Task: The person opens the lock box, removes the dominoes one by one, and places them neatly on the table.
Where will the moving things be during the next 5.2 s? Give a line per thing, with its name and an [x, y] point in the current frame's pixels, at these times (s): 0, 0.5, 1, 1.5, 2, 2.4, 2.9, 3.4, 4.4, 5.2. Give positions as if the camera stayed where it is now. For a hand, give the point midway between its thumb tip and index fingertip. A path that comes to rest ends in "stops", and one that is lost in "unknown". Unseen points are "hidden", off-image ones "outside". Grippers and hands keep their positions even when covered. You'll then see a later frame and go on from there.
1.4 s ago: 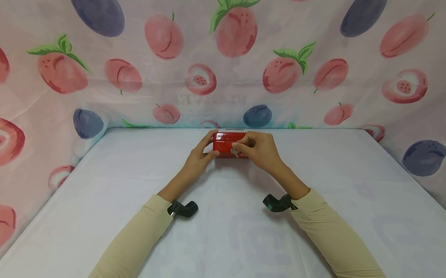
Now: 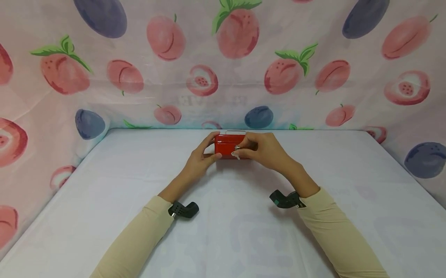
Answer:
small silver keys on a ring: [236, 153] [237, 155] [236, 156] [236, 156] [236, 156] [237, 161] [237, 167] [237, 169] [237, 173] [237, 173]
left hand: [222, 143] [222, 144] [220, 145] [220, 146] [221, 146] stops
right hand: [239, 153] [256, 142] [254, 147] [255, 146] [255, 146] [255, 148] [254, 151] [254, 152] [253, 155] [253, 151]

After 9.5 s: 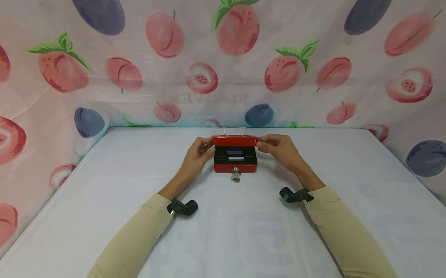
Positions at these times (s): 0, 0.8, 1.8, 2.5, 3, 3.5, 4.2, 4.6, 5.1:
right hand: [257, 144] [258, 138] [258, 131] [259, 131] [258, 132] [259, 130] [257, 131] [257, 133] [256, 135]

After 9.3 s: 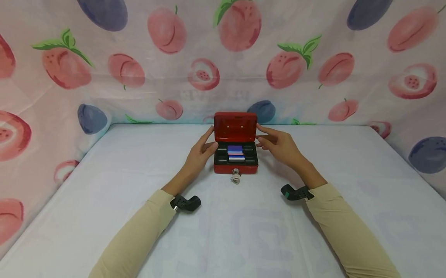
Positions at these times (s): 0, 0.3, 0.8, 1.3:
right hand: [258, 132] [258, 133] [259, 131] [249, 131]

